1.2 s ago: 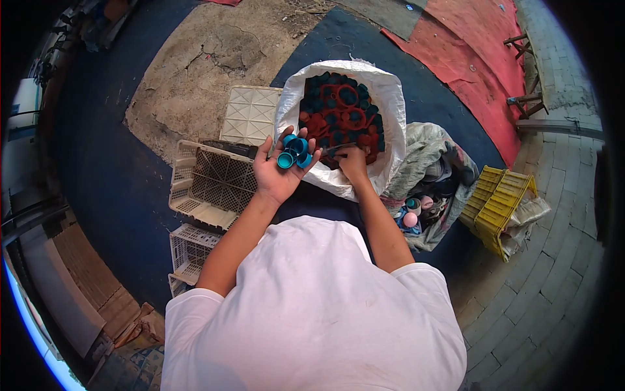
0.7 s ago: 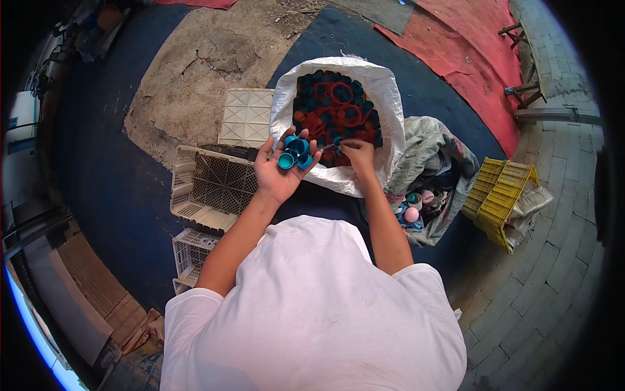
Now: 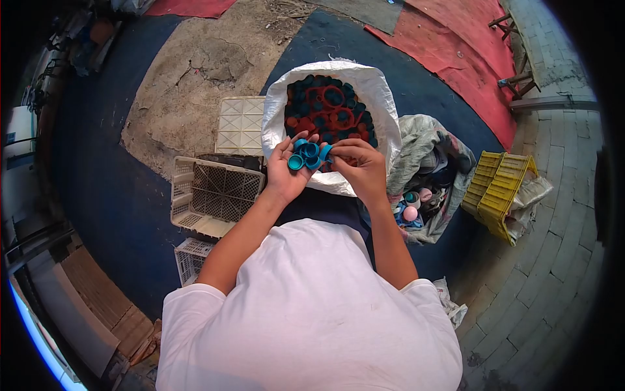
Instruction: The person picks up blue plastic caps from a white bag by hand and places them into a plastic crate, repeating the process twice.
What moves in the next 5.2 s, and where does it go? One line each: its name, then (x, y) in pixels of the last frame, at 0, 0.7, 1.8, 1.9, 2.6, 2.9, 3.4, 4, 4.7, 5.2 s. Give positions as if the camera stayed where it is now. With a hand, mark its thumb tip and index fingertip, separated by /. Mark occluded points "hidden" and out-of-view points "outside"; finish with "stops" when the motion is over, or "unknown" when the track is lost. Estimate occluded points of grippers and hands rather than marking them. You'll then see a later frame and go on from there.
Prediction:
handful of blue plastic caps: (306, 155) (309, 158) (321, 158) (323, 156) (288, 175) (241, 219) (241, 319) (257, 352) (217, 339) (199, 326)
left hand: (287, 138)/(304, 132) (297, 137)/(312, 136) (305, 138)/(323, 133) (305, 136)/(325, 126) (264, 171)/(278, 154) (222, 225)/(224, 208) (235, 327)/(225, 321) (255, 359)/(246, 355) (212, 346)/(208, 340) (193, 332)/(191, 325)
right hand: (334, 159)/(331, 151) (328, 164)/(327, 151) (350, 140)/(337, 127) (355, 136)/(341, 120) (300, 149)/(288, 136) (235, 194)/(227, 186) (224, 309)/(221, 306) (242, 346)/(242, 345) (207, 332)/(208, 330) (191, 321)/(193, 316)

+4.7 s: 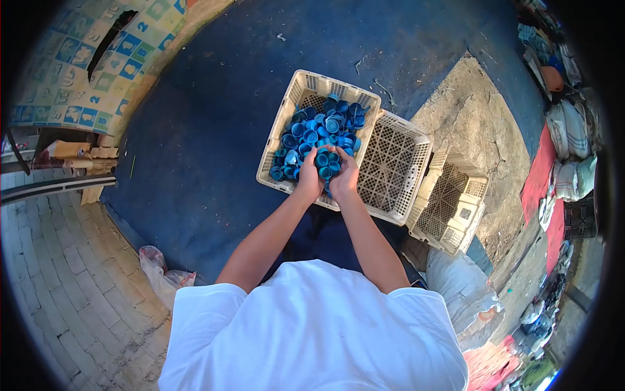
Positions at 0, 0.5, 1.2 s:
handful of blue plastic caps: (327, 164) (342, 128) (349, 103)
left hand: (312, 148)/(328, 146) (331, 109)/(346, 113) (327, 105)/(338, 111)
right hand: (346, 154)/(336, 147) (362, 125)/(354, 120) (365, 125)/(358, 127)

